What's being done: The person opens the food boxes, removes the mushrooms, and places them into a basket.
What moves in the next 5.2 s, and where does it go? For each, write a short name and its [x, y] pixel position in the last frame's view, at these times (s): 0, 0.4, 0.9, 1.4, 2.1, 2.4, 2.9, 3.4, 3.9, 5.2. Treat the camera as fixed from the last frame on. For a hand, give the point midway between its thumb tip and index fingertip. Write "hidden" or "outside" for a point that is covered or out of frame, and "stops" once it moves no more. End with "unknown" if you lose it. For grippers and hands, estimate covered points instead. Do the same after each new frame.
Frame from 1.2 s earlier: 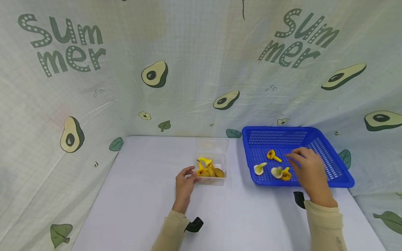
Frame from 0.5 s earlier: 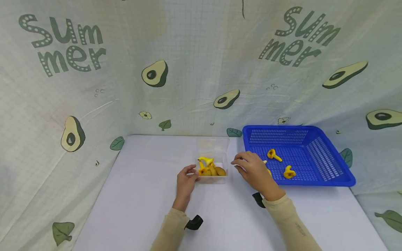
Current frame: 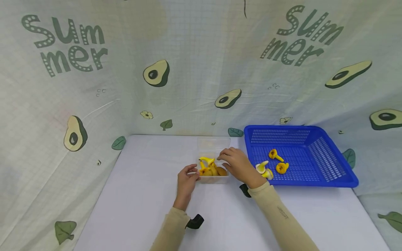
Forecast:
small yellow chanterelle mushroom: [207, 160] [207, 160] [207, 160] [205, 161] [205, 159] [207, 161] [218, 163] [243, 158] [272, 157] [286, 176]
right hand: [221, 164] [215, 163] [213, 163] [212, 165] [213, 163] [216, 166] [227, 168] [253, 164] [283, 165] [226, 169]

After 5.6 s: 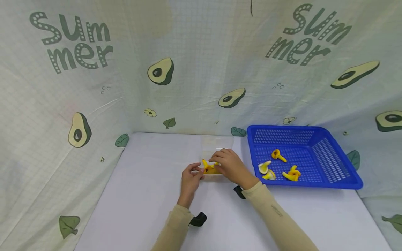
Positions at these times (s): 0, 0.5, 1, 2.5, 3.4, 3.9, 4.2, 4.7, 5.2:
small yellow mushroom with brown-centered cap: [207, 167] [206, 167] [206, 166] [214, 156] [243, 159] [263, 157] [281, 154] [282, 160] [283, 166]
right hand: [213, 166] [208, 169] [207, 169] [219, 163] [249, 166] [270, 166] [287, 161] [271, 167] [235, 174]

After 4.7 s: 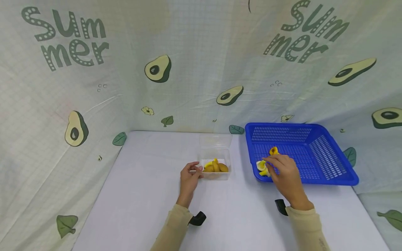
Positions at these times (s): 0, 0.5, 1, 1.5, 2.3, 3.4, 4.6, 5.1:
large tan thick-stemmed mushroom: [215, 167] [215, 167] [215, 167] [214, 167] [214, 167] [212, 161] [235, 155] [255, 149]
right hand: [268, 165] [233, 171] [220, 166] [215, 166] [215, 167] [220, 167] [246, 166] [266, 161]

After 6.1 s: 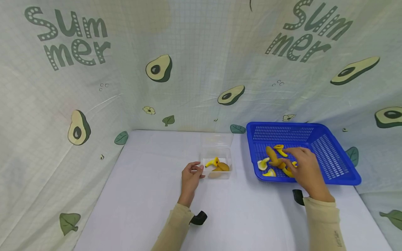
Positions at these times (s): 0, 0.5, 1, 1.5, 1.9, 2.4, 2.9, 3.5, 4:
right hand: [287, 158] [267, 166] [240, 168] [224, 163] [216, 163] [214, 163] [214, 166] stops

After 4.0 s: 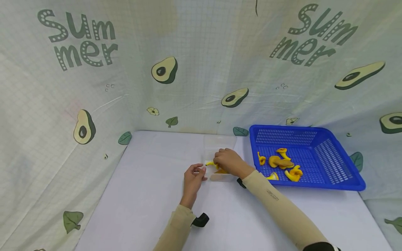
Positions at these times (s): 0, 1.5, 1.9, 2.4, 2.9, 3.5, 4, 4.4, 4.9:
small yellow mushroom with curved stem: [212, 164] [233, 164] [244, 163] [264, 162] [276, 164] [276, 166] [267, 174] stops
right hand: [218, 168] [243, 169] [254, 169] [274, 169] [288, 172] [287, 174] [269, 178] [252, 181] [237, 174]

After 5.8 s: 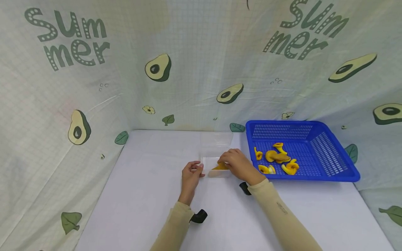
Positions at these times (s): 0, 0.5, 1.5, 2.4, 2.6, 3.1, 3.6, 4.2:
large tan tapered mushroom: [220, 167] [220, 168] [215, 167] [215, 162] [215, 162] [215, 161] [216, 156] [220, 154]

